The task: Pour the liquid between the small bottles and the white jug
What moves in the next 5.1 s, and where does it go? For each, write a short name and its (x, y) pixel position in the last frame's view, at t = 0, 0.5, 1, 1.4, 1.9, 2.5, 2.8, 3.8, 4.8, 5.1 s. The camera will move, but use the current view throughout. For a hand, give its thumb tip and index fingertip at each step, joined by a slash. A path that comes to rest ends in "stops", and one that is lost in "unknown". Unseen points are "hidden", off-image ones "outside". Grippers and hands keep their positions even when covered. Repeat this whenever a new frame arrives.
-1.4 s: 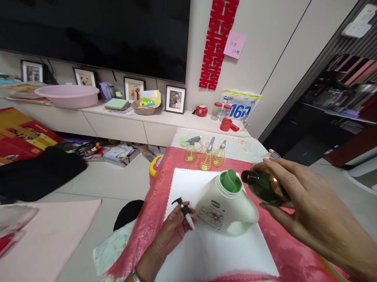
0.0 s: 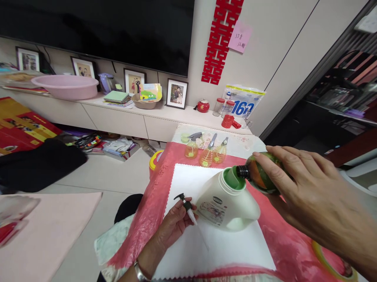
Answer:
dark green bottle: (265, 172) (267, 172) (271, 168) (272, 167) (276, 166) (281, 161) (283, 157) (285, 152) (234, 245) (225, 263)
black pump head with tube: (187, 205) (188, 205) (187, 205) (187, 205) (188, 206) (188, 206) (188, 205) (188, 206) (181, 201) (158, 188)
left hand: (187, 207)/(191, 199) (187, 207)/(191, 200) (187, 208)/(191, 200) (187, 208)/(191, 200) (187, 209)/(191, 200) (187, 208)/(191, 200) (187, 208)/(191, 200) (187, 208)/(191, 200) (180, 204)/(183, 196) (160, 190)/(162, 185)
right hand: (278, 179)/(258, 159) (278, 174)/(257, 159) (278, 173)/(260, 158) (281, 171)/(259, 157) (286, 173)/(261, 158) (289, 171)/(260, 155) (291, 169)/(259, 155) (300, 163)/(255, 154) unknown

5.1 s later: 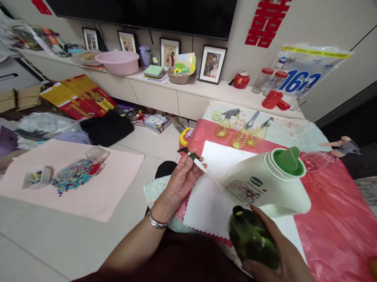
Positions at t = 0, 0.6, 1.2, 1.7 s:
dark green bottle: (252, 237) (230, 213) (223, 212) (220, 213)
black pump head with tube: (192, 157) (211, 174) (210, 182) (212, 178)
left hand: (194, 159)/(195, 155) (213, 181)/(214, 167) (214, 189)/(218, 178) (213, 183)/(216, 176)
right hand: (242, 248)/(248, 205) (223, 223)/(233, 189) (217, 218)/(229, 188) (216, 219)/(227, 188)

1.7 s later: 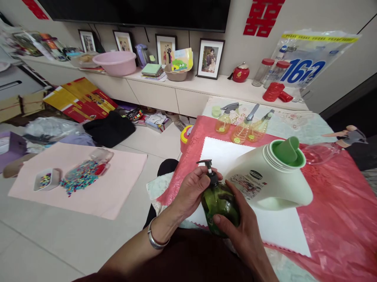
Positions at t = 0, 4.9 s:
dark green bottle: (220, 208) (225, 140)
black pump head with tube: (211, 173) (234, 126)
left hand: (211, 178)/(215, 172) (277, 258)/(263, 204)
right hand: (215, 213)/(226, 183) (239, 224)/(233, 224)

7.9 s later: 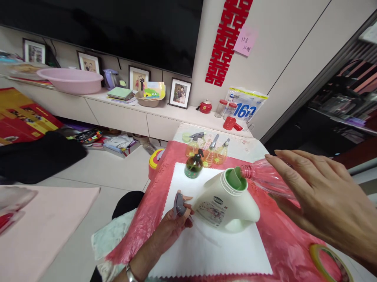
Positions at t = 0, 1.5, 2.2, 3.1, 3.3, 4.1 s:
clear pink bottle: (272, 179) (275, 175) (277, 172) (275, 171) (276, 170) (274, 167)
right hand: (278, 186)/(270, 159) (287, 184)/(273, 158) (289, 179)/(272, 157) (292, 175)/(269, 156) (293, 177)/(268, 158) (293, 173)/(266, 159)

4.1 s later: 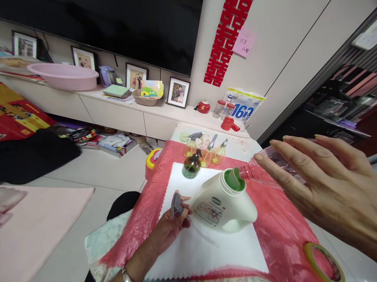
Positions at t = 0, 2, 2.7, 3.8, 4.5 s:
clear pink bottle: (273, 168) hidden (229, 256) (201, 256) (189, 271)
grey and pink spray trigger head: (178, 204) (168, 196) (159, 197) (177, 211) (174, 210)
left hand: (184, 215)/(187, 206) (172, 206)/(177, 197) (166, 210)/(170, 197) (187, 226)/(191, 220) (178, 230)/(185, 221)

